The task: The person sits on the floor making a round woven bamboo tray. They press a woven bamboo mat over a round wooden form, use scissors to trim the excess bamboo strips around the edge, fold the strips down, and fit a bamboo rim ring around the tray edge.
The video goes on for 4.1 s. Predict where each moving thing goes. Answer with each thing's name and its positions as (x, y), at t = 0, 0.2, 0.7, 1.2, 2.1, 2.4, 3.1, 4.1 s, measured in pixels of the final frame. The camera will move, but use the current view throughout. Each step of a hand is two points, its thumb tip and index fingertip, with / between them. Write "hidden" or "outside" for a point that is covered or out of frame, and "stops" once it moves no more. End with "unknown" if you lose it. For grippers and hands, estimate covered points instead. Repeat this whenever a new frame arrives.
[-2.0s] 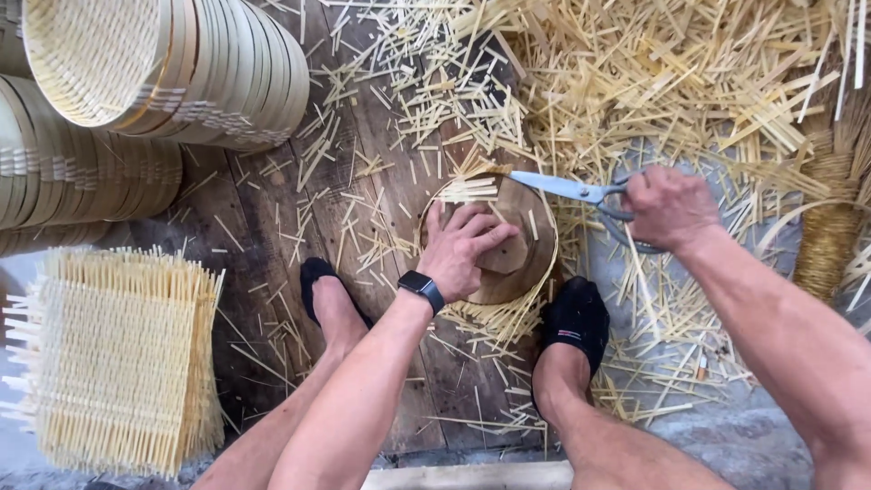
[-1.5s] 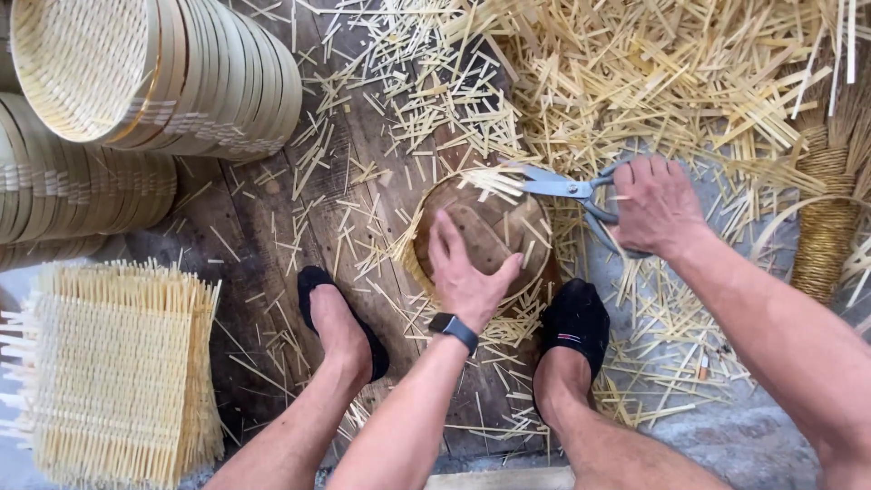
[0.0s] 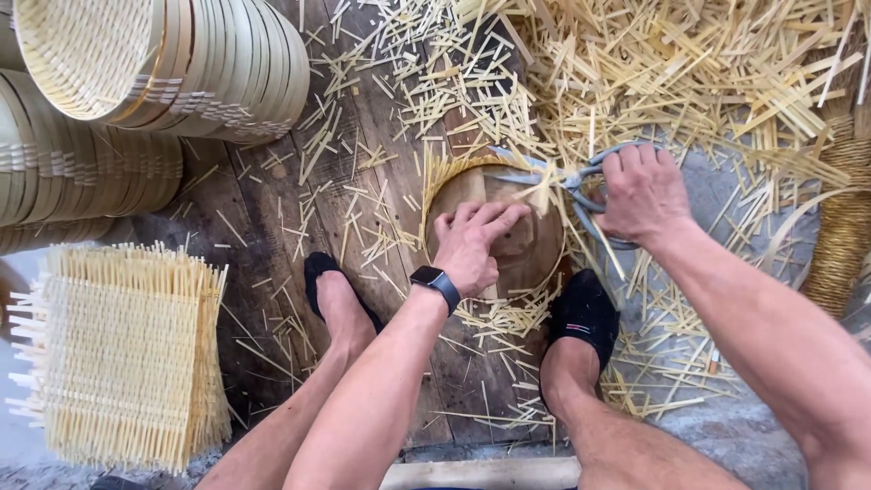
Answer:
large metal scissors: (572, 181) (598, 177) (586, 168) (582, 181) (661, 151) stops
round woven bamboo tray: (493, 229) (486, 220) (491, 218) (494, 232) (498, 230) (488, 239) (491, 231) (492, 249)
round wooden form: (495, 231) (487, 221) (493, 221) (494, 232) (498, 230) (488, 242) (491, 231) (505, 285)
left hand: (474, 257)/(526, 207) (495, 262)/(516, 210) (527, 245)/(513, 208) (510, 270)/(516, 242) (523, 169)/(508, 164) (427, 220)/(423, 217) (476, 286)/(487, 281) (459, 230)/(465, 227)
right hand: (597, 185)/(631, 178) (623, 191)/(653, 181) (602, 182)/(638, 171) (613, 188)/(637, 182) (556, 230)/(571, 228) (552, 251)/(566, 243) (557, 256)/(564, 259) (527, 324)/(541, 258)

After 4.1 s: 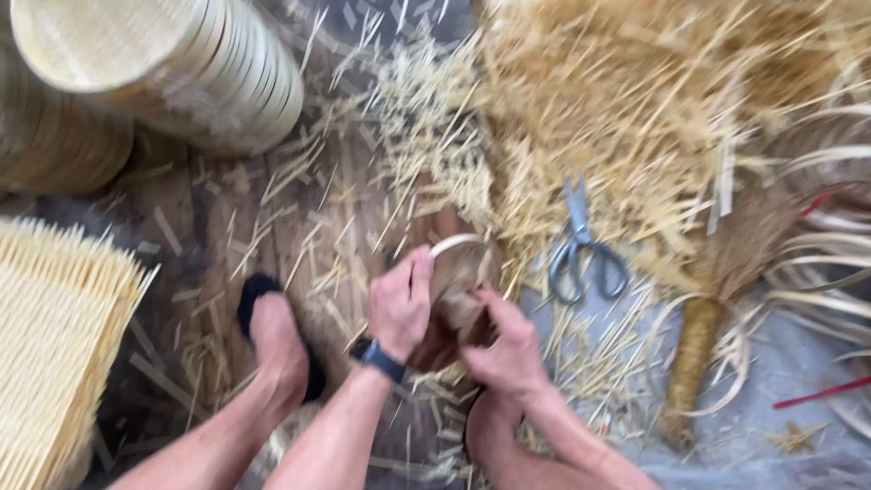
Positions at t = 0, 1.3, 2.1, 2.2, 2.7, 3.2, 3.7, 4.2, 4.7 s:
round woven bamboo tray: (442, 279) (73, 16) hidden hidden hidden hidden hidden hidden hidden
round wooden form: (449, 310) (425, 297) (428, 289) (432, 281) hidden hidden hidden hidden hidden
square woven bamboo mat: (48, 347) (48, 347) outside outside (349, 279) (432, 280) (453, 271) stops
thin bamboo rim ring: (697, 355) hidden hidden hidden hidden hidden (740, 344) (537, 301) (484, 307)
left hand: (420, 257)/(421, 258) (102, 64)/(116, 41) (123, 383)/(59, 363) (86, 395)/(59, 372) (358, 342)/(369, 307) (368, 281)/(359, 268) (375, 268)/(336, 238) (437, 213)/(466, 215) (407, 229)/(409, 261)
right hand: (461, 347)/(480, 291) (489, 292)/(475, 295) (474, 300)/(473, 289) (477, 296)/(477, 284) (524, 250)/(486, 255) (496, 280)/(501, 266) (673, 362)/(695, 365) (696, 327)/(673, 290) (579, 220)/(589, 268)

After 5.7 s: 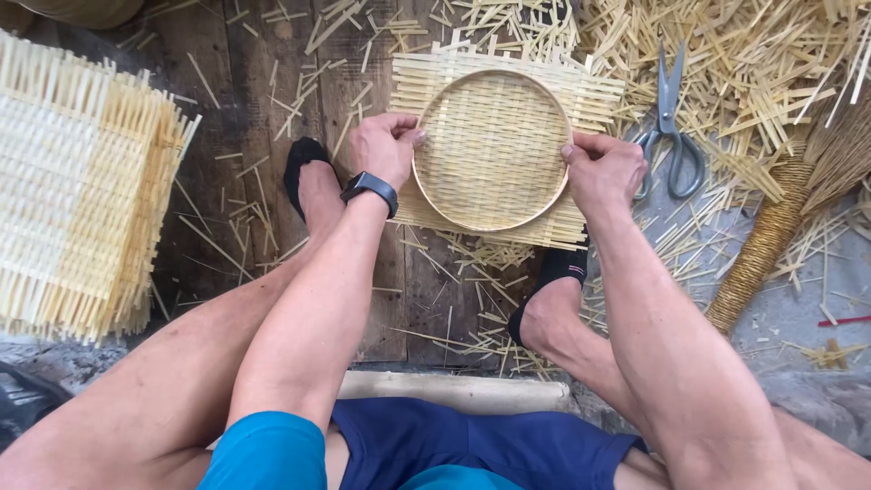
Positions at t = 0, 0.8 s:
left hand: (421, 134)/(415, 119) (424, 147)/(415, 143)

